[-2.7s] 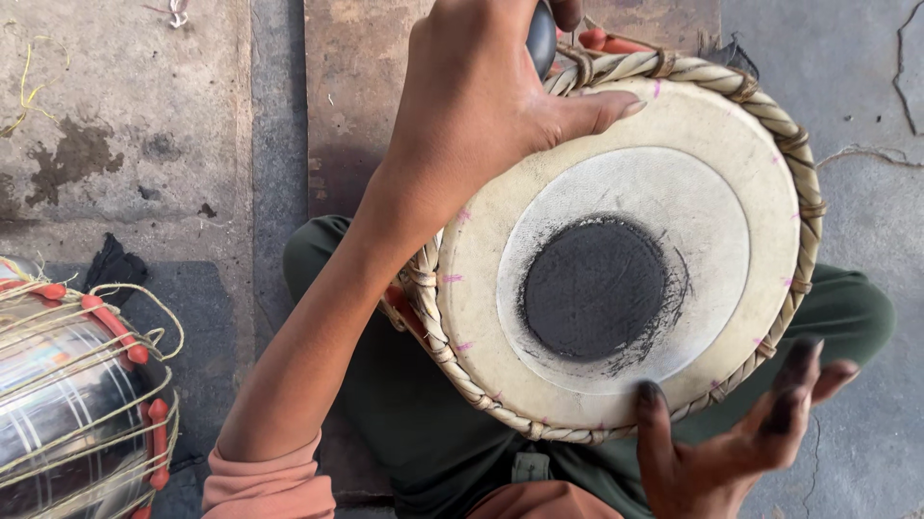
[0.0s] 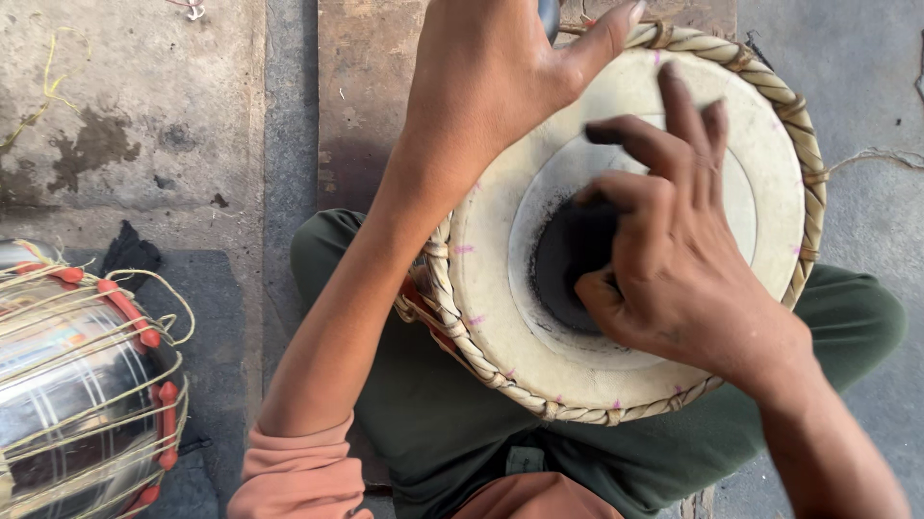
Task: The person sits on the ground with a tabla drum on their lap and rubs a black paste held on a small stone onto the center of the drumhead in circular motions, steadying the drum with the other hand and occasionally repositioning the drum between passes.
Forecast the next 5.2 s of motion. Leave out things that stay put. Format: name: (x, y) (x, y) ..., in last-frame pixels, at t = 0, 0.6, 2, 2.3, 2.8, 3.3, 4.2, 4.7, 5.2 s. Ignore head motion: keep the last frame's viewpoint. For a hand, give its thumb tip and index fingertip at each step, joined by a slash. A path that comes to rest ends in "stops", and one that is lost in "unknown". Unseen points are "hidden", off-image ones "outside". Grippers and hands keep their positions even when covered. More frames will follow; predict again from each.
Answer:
tabla drum with cream head and black center: (624, 228) (629, 199) (595, 183) (630, 218) (661, 180) (681, 197) (687, 208) (680, 205) (668, 213)
smooth black polishing stone: (549, 17) outside hidden hidden hidden hidden hidden hidden hidden
left hand: (632, 20)/outside (606, 16)/outside (613, 92)/(614, 63) (685, 71)/(682, 47) (741, 261)/(760, 267) (798, 203)/(818, 198) (766, 248)/(758, 254) (798, 247)/(798, 245) (756, 108)/(772, 102)
right hand: (601, 262)/(616, 187) (833, 121)/(768, 92) (867, 89)/(790, 98) (880, 249)/(835, 248) (777, 107)/(794, 22) (811, 108)/(840, 10) (821, 112)/(852, 10) (811, 115)/(841, 16) (793, 126)/(825, 20)

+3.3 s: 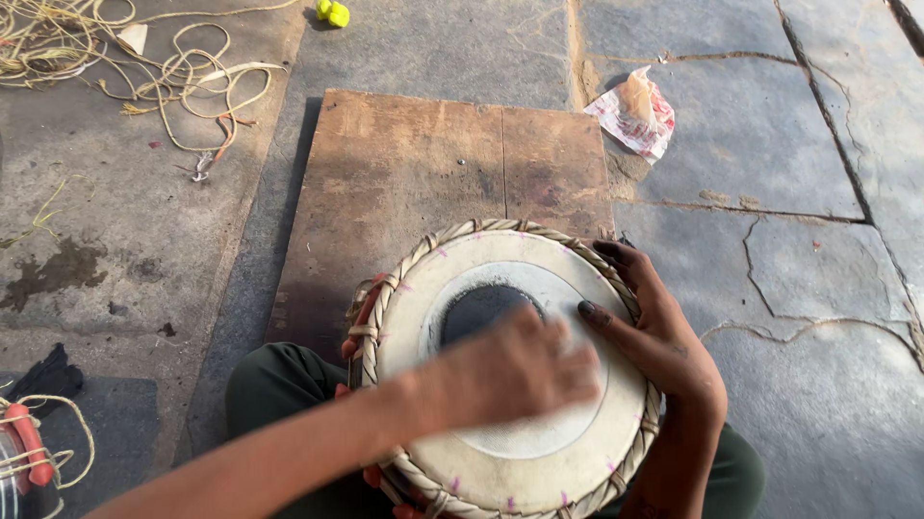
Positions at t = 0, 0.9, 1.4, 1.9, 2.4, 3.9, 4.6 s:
left hand: (568, 382)/(582, 379) (575, 414)/(568, 419) (577, 416)/(578, 415) (546, 308)/(553, 305) (519, 365)/(517, 355) (476, 361)/(471, 353) (529, 454)/(537, 439)

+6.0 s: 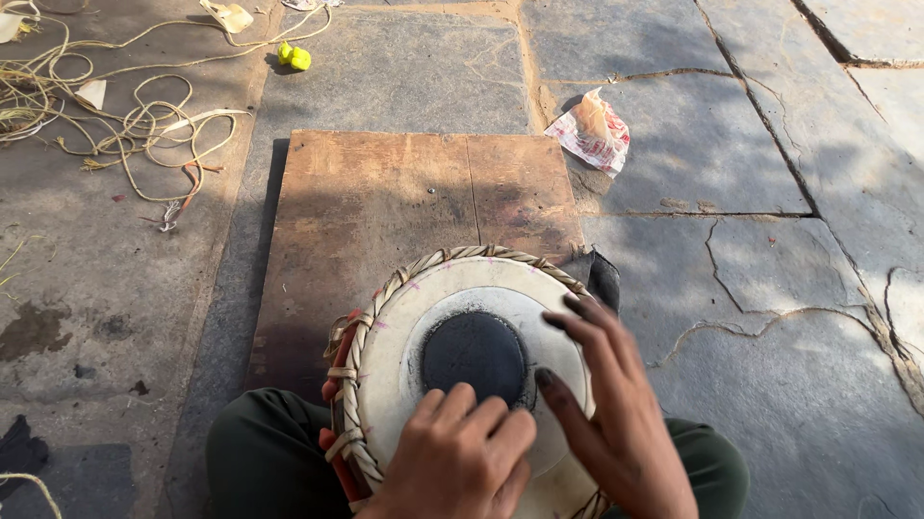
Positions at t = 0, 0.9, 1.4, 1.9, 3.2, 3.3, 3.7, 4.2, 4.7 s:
tabla drum with cream head and black center: (476, 378) (432, 403) (439, 385) (439, 390) (443, 372) (440, 373) (438, 376) (432, 383) (428, 386)
smooth black polishing stone: hidden (420, 467) (368, 479) hidden hidden hidden hidden hidden hidden
left hand: (505, 453)/(498, 435) (323, 360)/(323, 352) (368, 348)/(360, 300) (363, 359)/(357, 307) (369, 323)/(369, 298) (370, 319)/(370, 293) (366, 321)/(368, 297) (347, 345)/(362, 296) (362, 320)/(366, 298)
right hand: (543, 374)/(551, 309) (405, 501)/(402, 435) (336, 498)/(345, 421) (333, 404)/(338, 359) (335, 445)/(371, 433) (337, 426)/(366, 401) (330, 443)/(343, 426) (358, 358)/(370, 335) (343, 300)/(355, 275)

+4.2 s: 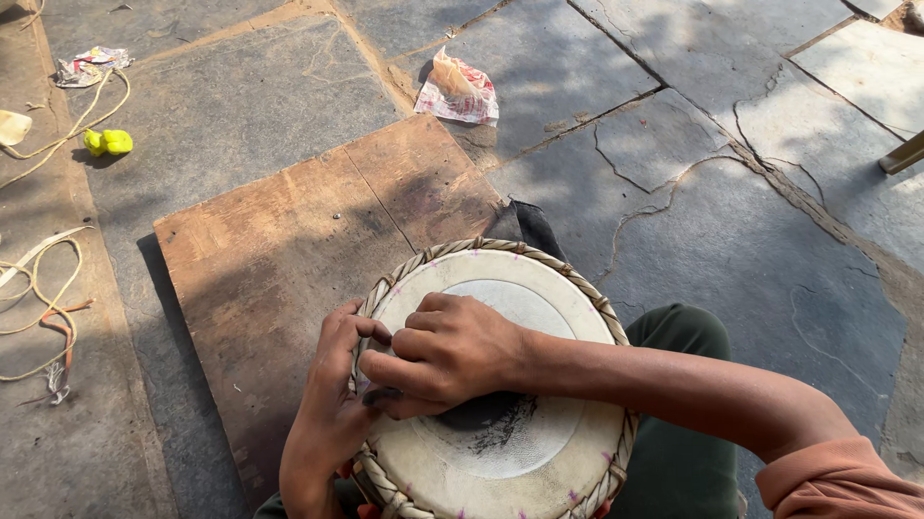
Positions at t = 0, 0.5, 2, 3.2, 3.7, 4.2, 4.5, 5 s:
tabla drum with cream head and black center: (491, 382) (488, 387) (499, 365) (505, 369) stops
smooth black polishing stone: hidden hidden hidden (475, 275) (488, 251) hidden hidden hidden
left hand: (389, 392)/(380, 338) (392, 361)/(381, 338) (412, 363)/(369, 311) (426, 364)/(375, 310) (422, 369)/(377, 319) (410, 361)/(372, 316) (406, 357)/(374, 313) (402, 359)/(375, 317)
right hand: (407, 399)/(410, 371) (382, 352)/(379, 321) (388, 370)/(369, 325) (440, 301)/(432, 264) (457, 294)/(461, 271) (440, 327)/(437, 293) (439, 339)/(429, 303) (431, 300)/(437, 284)

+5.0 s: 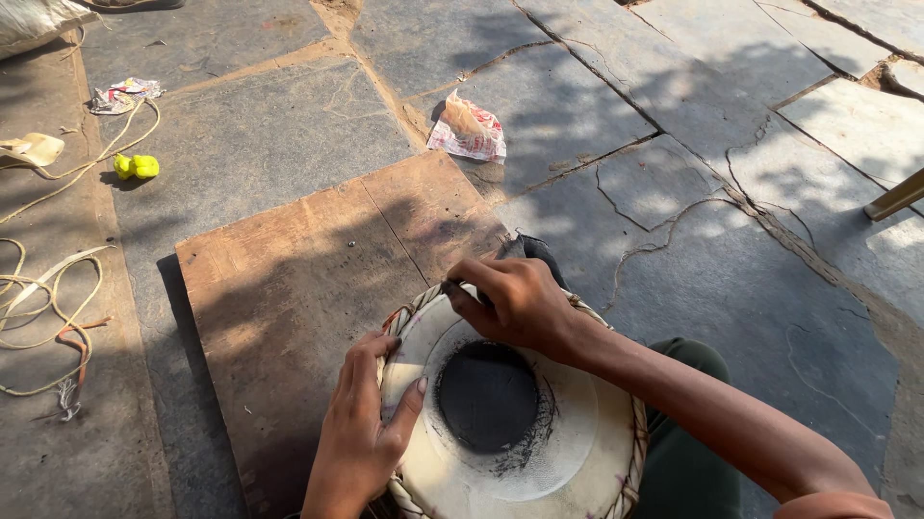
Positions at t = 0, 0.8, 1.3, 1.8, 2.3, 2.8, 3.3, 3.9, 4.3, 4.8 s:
smooth black polishing stone: hidden (465, 413) (466, 335) (468, 312) hidden hidden hidden hidden hidden hidden
left hand: (414, 387)/(390, 344) (419, 379)/(395, 335) (415, 379)/(395, 340) (409, 376)/(395, 342) (402, 371)/(393, 348) (398, 378)/(391, 345) (390, 379)/(390, 347) (392, 375)/(392, 347) (394, 371)/(387, 339) (398, 362)/(386, 328)
right hand: (446, 331)/(452, 315) (467, 436)/(444, 410) (444, 348)/(427, 324) (433, 326)/(428, 305) (419, 322)/(421, 303) (435, 342)/(448, 325) (456, 395)/(477, 373) outside/(407, 481) outside/(403, 471) outside/(441, 479)

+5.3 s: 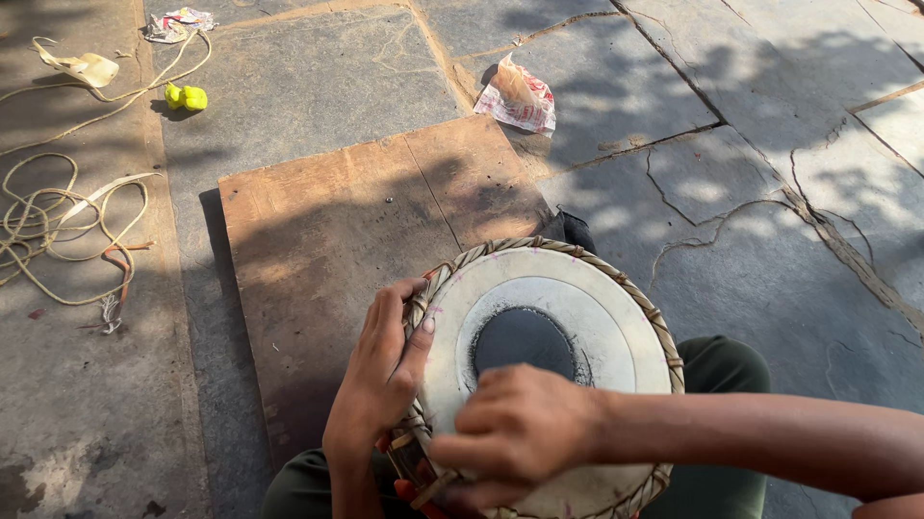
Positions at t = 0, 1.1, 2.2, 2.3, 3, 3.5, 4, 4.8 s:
tabla drum with cream head and black center: (543, 378) (543, 377) (540, 379) (541, 371) (542, 356) (544, 369) stops
right hand: (464, 469)/(457, 443) (474, 252)/(469, 222) (449, 293)/(457, 269) (461, 378)/(470, 344) (475, 287)/(477, 274) (445, 314)/(451, 293) (446, 318)/(463, 294) (433, 284)/(450, 254)

